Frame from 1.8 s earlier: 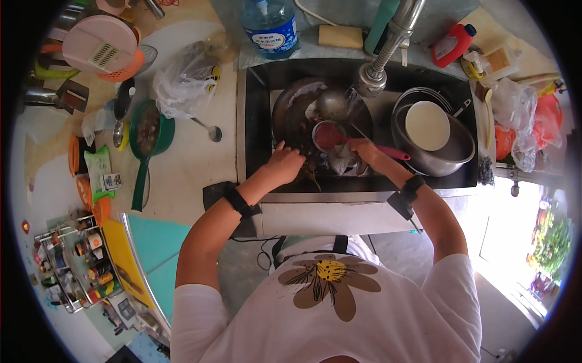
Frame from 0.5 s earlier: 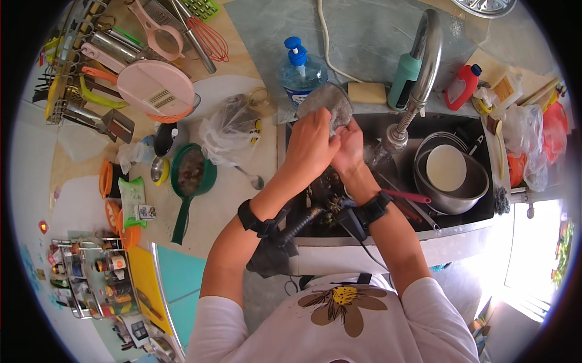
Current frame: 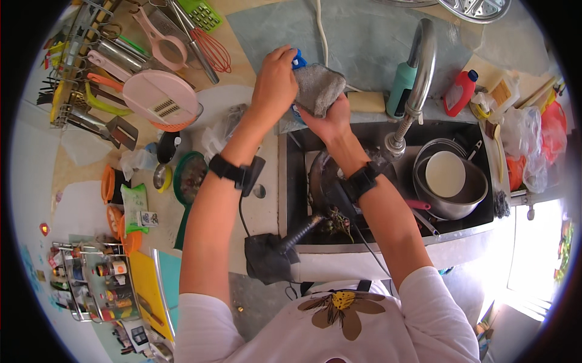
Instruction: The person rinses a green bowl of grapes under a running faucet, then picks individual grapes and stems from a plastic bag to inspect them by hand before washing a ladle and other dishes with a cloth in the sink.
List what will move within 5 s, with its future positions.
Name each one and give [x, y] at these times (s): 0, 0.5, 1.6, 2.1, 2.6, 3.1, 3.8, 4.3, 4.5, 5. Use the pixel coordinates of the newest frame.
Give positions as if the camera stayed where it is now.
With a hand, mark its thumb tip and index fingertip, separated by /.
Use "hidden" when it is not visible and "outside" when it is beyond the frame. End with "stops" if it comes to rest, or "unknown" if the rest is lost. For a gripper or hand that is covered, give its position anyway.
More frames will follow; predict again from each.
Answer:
gray dishcloth: [318, 89] [318, 86] [448, 206] [407, 186] [373, 164] [375, 167] [371, 174] [354, 178] [375, 165] [373, 162]
red plastic ladle: [412, 203] [412, 203] [383, 200] [361, 191] [373, 204] [373, 207] [370, 200] [363, 203] [369, 206] [378, 194]
left hand: [288, 67]/[297, 54] [281, 77]/[302, 56] [402, 197]/[403, 204] [357, 220]/[355, 211] [363, 224]/[367, 219] [362, 231]/[364, 222] [358, 222]/[359, 214] [351, 223]/[348, 211] [350, 229]/[349, 218] [337, 223]/[345, 207]
right hand: [330, 83]/[318, 70] [334, 78]/[315, 66] [457, 206]/[451, 194] [422, 184]/[409, 175] [374, 175]/[368, 162] [372, 179]/[370, 172] [363, 181]/[360, 178] [355, 192]/[358, 183] [368, 170]/[371, 161] [369, 151]/[368, 153]

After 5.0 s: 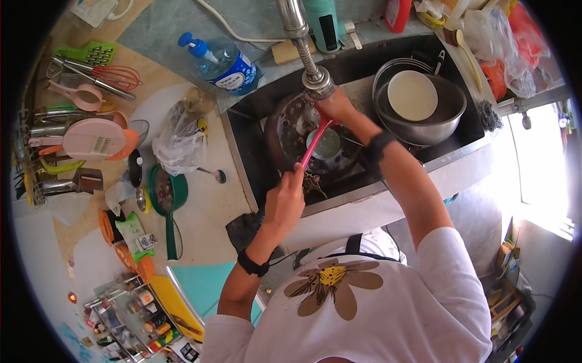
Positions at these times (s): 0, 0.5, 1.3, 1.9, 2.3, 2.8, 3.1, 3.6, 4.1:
gray dishcloth: [310, 110] [305, 109] [339, 119] [322, 107] [301, 104] [336, 120] [327, 132] [317, 160] [314, 160]
red plastic ladle: [314, 143] [299, 145] [308, 150] [306, 147] [298, 148] [307, 147] [289, 152] [290, 150] [276, 139]
left hand: [295, 186]/[296, 167] [286, 181]/[287, 159] [288, 196]/[287, 173] [303, 192]/[297, 169] [290, 190]/[287, 168] [297, 198]/[292, 175] [296, 193]/[296, 182] [313, 165]/[304, 163] [287, 165]/[286, 161]
right hand: [308, 99]/[310, 102] [303, 112]/[299, 104] [324, 106]/[316, 110] [315, 96]/[316, 102] [292, 104]/[299, 104] [320, 107]/[310, 107] [325, 119]/[309, 114] [324, 134]/[296, 136] [323, 150]/[311, 146]

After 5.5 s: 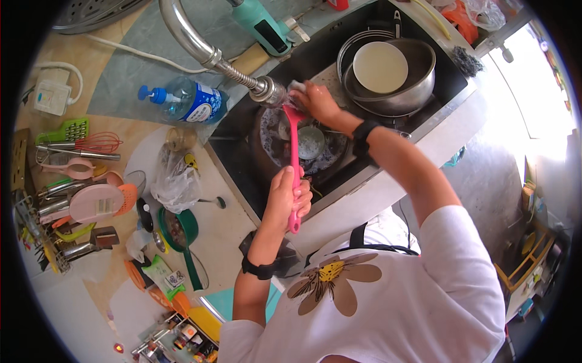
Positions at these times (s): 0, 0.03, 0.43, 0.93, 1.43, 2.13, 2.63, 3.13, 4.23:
gray dishcloth: [296, 92] [298, 93] [293, 135] [319, 129] [319, 151] [302, 138] [309, 114] [287, 143] [301, 136]
red plastic ladle: [295, 154] [294, 153] [294, 154] [254, 164] [230, 249] stops
small pale green bowl: [309, 142] [309, 142] [309, 142] [309, 142] [312, 139] [286, 152] [283, 117] [279, 126] [283, 123]
left hand: [292, 169]/[303, 180] [292, 168]/[304, 178] [294, 160]/[305, 166] [266, 197]/[264, 199] [257, 267]/[256, 268] [269, 197]/[265, 192] [275, 126]/[267, 121] [273, 131]/[272, 123] [275, 131]/[267, 124]
right hand: [288, 102]/[296, 93] [291, 99]/[300, 97] [290, 124]/[288, 132] [323, 141]/[325, 139] [330, 151]/[325, 150] [302, 146]/[301, 144] [311, 140]/[291, 134] [303, 149]/[287, 143] [303, 150]/[285, 145]

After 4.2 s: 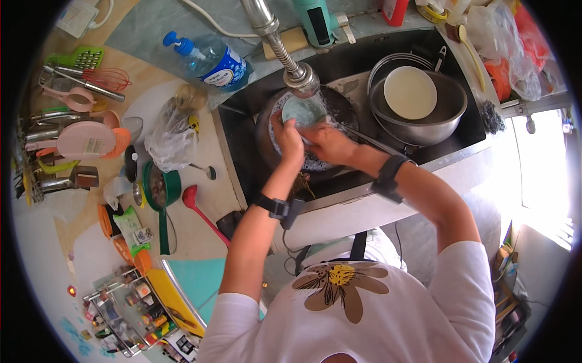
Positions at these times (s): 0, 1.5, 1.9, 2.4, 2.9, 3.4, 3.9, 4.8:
gray dishcloth: [316, 132] hidden hidden [357, 123] [357, 136] [315, 152] [295, 162] [300, 143]
small pale green bowl: [303, 113] [311, 122] [298, 132] [217, 194] [212, 210] stops
long steel ladle: [366, 138] [366, 138] [366, 138] [366, 138] [348, 132] [316, 158] [298, 158] [297, 153]
left hand: [292, 118]/[285, 108] [323, 136]/[323, 127] [322, 153]/[323, 140] [248, 205]/[237, 191] [236, 218]/[226, 205] [281, 182]/[299, 195] [286, 179]/[301, 199] [289, 161]/[298, 171]
right hand: [313, 146]/[297, 135] [319, 101]/[307, 101] [330, 121]/[315, 119] [351, 121]/[356, 124] [357, 140]/[360, 141] [310, 145]/[306, 149] [297, 154]/[292, 166] [306, 129]/[300, 133]

